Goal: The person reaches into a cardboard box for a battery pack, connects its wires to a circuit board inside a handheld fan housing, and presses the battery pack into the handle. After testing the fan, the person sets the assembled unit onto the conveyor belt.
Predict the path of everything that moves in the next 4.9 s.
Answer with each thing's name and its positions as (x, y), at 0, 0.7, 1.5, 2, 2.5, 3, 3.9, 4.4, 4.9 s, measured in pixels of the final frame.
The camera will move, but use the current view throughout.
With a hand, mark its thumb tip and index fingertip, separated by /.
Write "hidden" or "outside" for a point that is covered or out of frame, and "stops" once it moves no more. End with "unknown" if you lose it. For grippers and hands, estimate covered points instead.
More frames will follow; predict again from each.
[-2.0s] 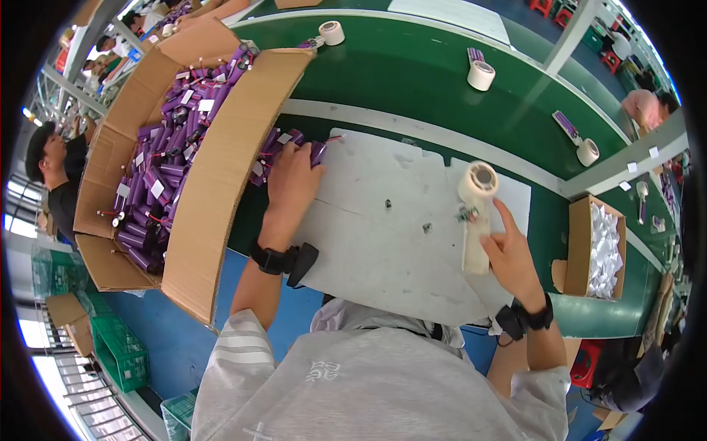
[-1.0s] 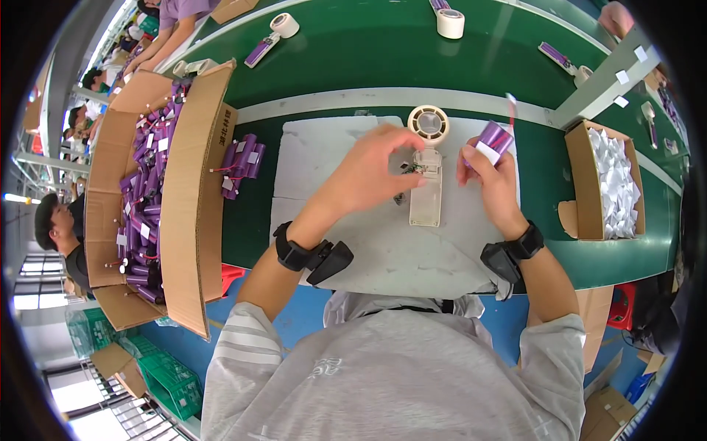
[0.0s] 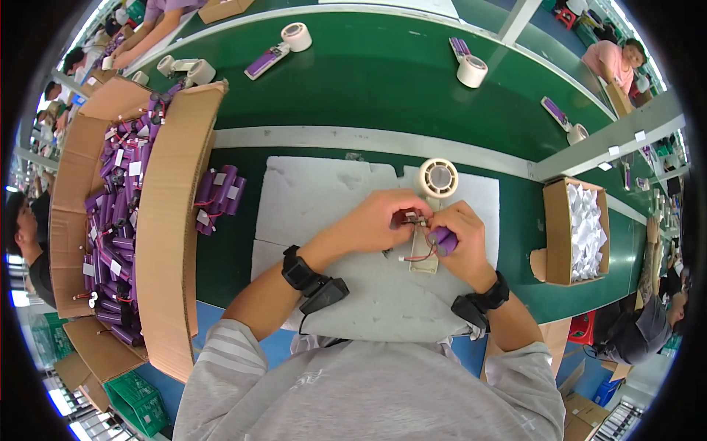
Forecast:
purple battery pack: (444, 239) (431, 246) (458, 241) (455, 244) (451, 246) (453, 243) (448, 235) stops
left hand: (407, 230)/(426, 219) (402, 231)/(414, 229) (420, 234)/(418, 223) (413, 233)/(417, 226) (410, 233)/(422, 212) (410, 231)/(428, 210) (408, 224)/(421, 213) stops
right hand: (428, 231)/(435, 227) (426, 233)/(426, 230) (431, 232)/(433, 222) (430, 232)/(428, 224) (425, 236)/(425, 230) (427, 234)/(429, 228) (426, 228)/(432, 206) stops

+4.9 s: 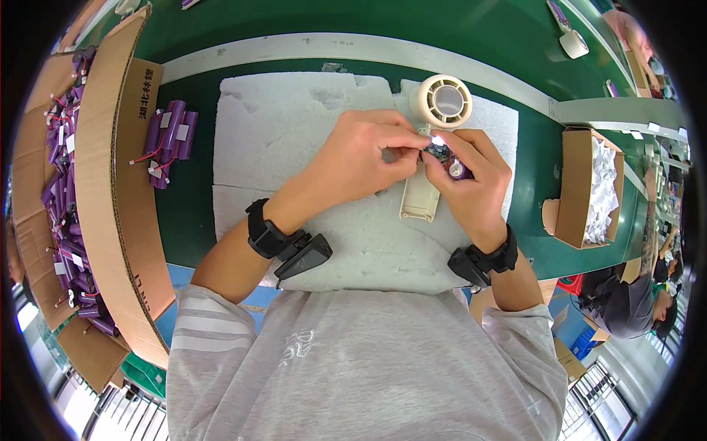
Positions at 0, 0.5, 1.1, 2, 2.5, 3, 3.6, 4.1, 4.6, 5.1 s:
white handheld fan housing: (431, 146) (431, 146) (431, 146) (430, 145) (417, 126) stops
purple battery pack: (460, 170) (467, 173) (463, 175) (466, 169) (460, 166) (451, 155) stops
small white adhesive backing paper: hidden hidden hidden hidden (465, 167) (470, 153) (466, 178) (466, 184) (468, 174) (545, 56)
left hand: (411, 153)/(424, 143) (419, 165)/(431, 136) (417, 165)/(426, 137) (413, 152)/(437, 148) (399, 141)/(426, 128) (401, 143)/(424, 128) (403, 143)/(424, 125) stops
right hand: (430, 156)/(438, 133) (440, 156)/(445, 138) (435, 158)/(437, 144) (435, 161)/(444, 133) (462, 171)/(461, 140) (463, 170)/(468, 163) (465, 168)/(468, 161) (469, 163)/(473, 165) (480, 147)/(483, 140) (447, 173)/(443, 131)

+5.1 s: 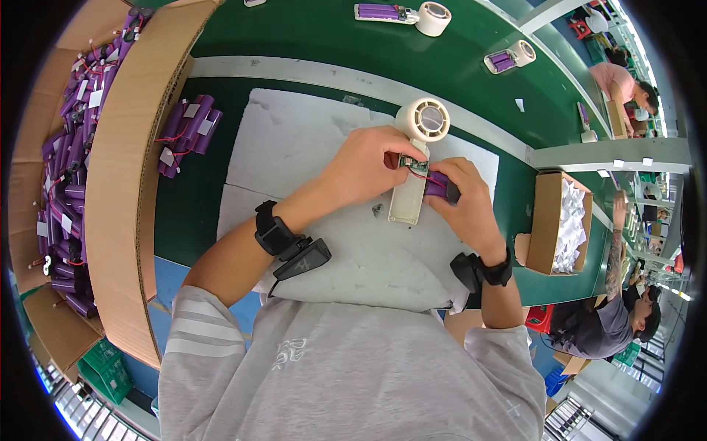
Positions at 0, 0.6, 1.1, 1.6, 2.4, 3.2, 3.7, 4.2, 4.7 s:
white handheld fan housing: (415, 160) (418, 157) (419, 158) (420, 158) (416, 157) (416, 162) (373, 35) (366, 31) (366, 31)
purple battery pack: (442, 186) (442, 214) (437, 210) (413, 201) (411, 195) (408, 199) (386, 57) stops
white handheld fan housing: outside outside outside outside outside outside outside (437, 2) (368, 185)
left hand: (402, 173)/(422, 159) (407, 179)/(422, 161) (410, 178)/(423, 163) (405, 175)/(423, 162) (408, 175)/(422, 162) (402, 196)/(422, 163) (401, 147)/(406, 101) (397, 140)/(402, 116) (427, 162)/(420, 146)
right hand: (433, 204)/(434, 168) (443, 259)/(423, 181) (437, 249)/(434, 181) (409, 231)/(413, 183) (411, 224)/(417, 201) (407, 224)/(413, 178) (410, 78)/(412, 48) (459, 20)/(463, 16) (435, 206)/(445, 196)

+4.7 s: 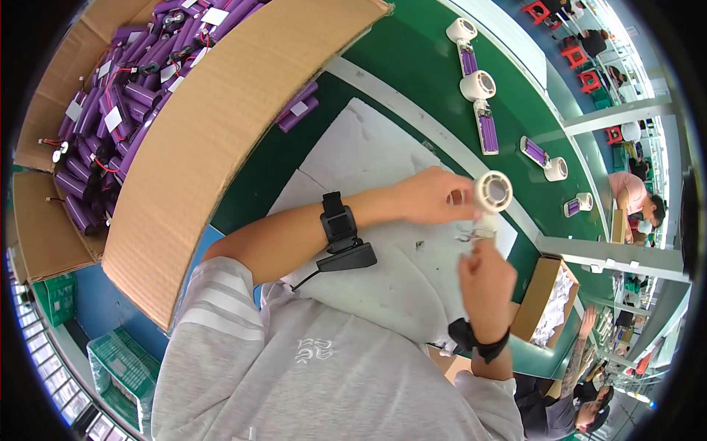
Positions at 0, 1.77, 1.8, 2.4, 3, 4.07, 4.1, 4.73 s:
white handheld fan housing: (487, 220) (478, 231) (480, 230) (484, 231) (487, 234) (494, 235) stops
purple battery pack: hidden (475, 246) (473, 245) (456, 257) (452, 256) (471, 263) stops
left hand: (469, 218)/(465, 203) (439, 243)/(445, 228) (438, 242)/(444, 227) (428, 240)/(446, 230) (423, 235)/(437, 238) (451, 232)/(447, 232) (452, 232)/(447, 232) (440, 239)/(456, 227)
right hand: (461, 256)/(471, 250) (458, 239)/(472, 228) (452, 239)/(468, 227) (441, 249)/(452, 238) (442, 247)/(452, 241) (457, 243)/(459, 237) (458, 243)/(459, 237) (452, 246)/(453, 239)

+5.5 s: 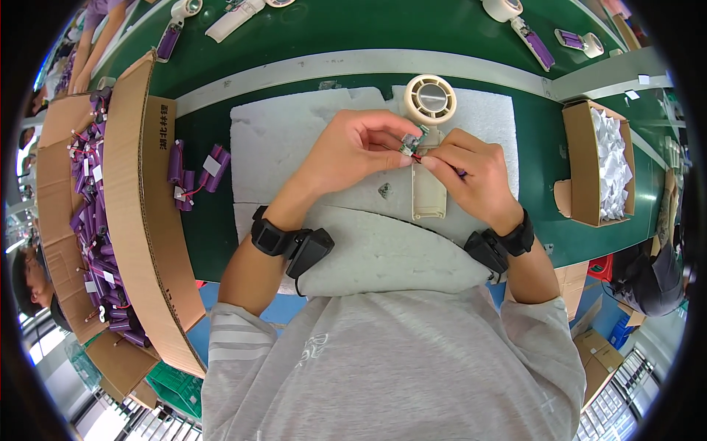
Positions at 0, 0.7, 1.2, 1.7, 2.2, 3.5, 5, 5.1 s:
white handheld fan housing: (430, 144) (431, 145) (432, 144) (431, 145) (430, 145) (410, 123) stops
purple battery pack: (461, 172) (462, 163) (463, 161) (472, 166) (470, 166) (448, 158) stops
left hand: (403, 161)/(416, 137) (409, 151)/(420, 130) (406, 151)/(424, 134) (411, 160)/(426, 139) (413, 158)/(426, 138) (398, 140)/(419, 121) stops
right hand: (430, 160)/(431, 159) (430, 151)/(434, 125) (429, 149)/(435, 124) (440, 159)/(441, 142) (440, 156)/(442, 143) (459, 162)/(442, 143) (465, 160)/(468, 156) (467, 158)/(469, 154)

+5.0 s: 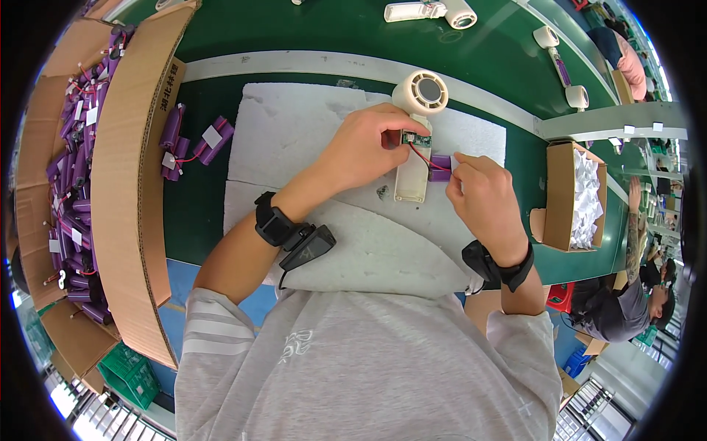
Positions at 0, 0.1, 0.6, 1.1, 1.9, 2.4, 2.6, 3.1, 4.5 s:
white handheld fan housing: (416, 135) (416, 135) (417, 136) (418, 137) (416, 138) (416, 137) (416, 136) (415, 134) outside
purple battery pack: (443, 169) (444, 168) (451, 167) (451, 195) (416, 183) (413, 178) (412, 175) (409, 172) (259, 5)
white handheld fan housing: (432, 11) (432, 11) (432, 11) (432, 11) (432, 11) (432, 11) (432, 11) (432, 11) (403, 117)
small white adhesive backing paper: (455, 163) (455, 164) (514, 93) (524, 100) (524, 100) (524, 100) (524, 100) hidden hidden
left hand: (400, 150)/(424, 135) (399, 149)/(423, 134) (410, 154)/(426, 136) (406, 151)/(427, 135) (409, 150)/(424, 140) (410, 150)/(426, 142) (413, 152)/(427, 138) (408, 176)/(427, 138) (425, 119)/(416, 104)
right hand: (457, 177)/(460, 174) (459, 176)/(462, 173) (505, 121)/(514, 103) (449, 209)/(436, 157) (418, 215)/(422, 157) (414, 210)/(419, 175) (414, 206)/(422, 178) (408, 198)/(417, 150) (446, 185)/(424, 176)

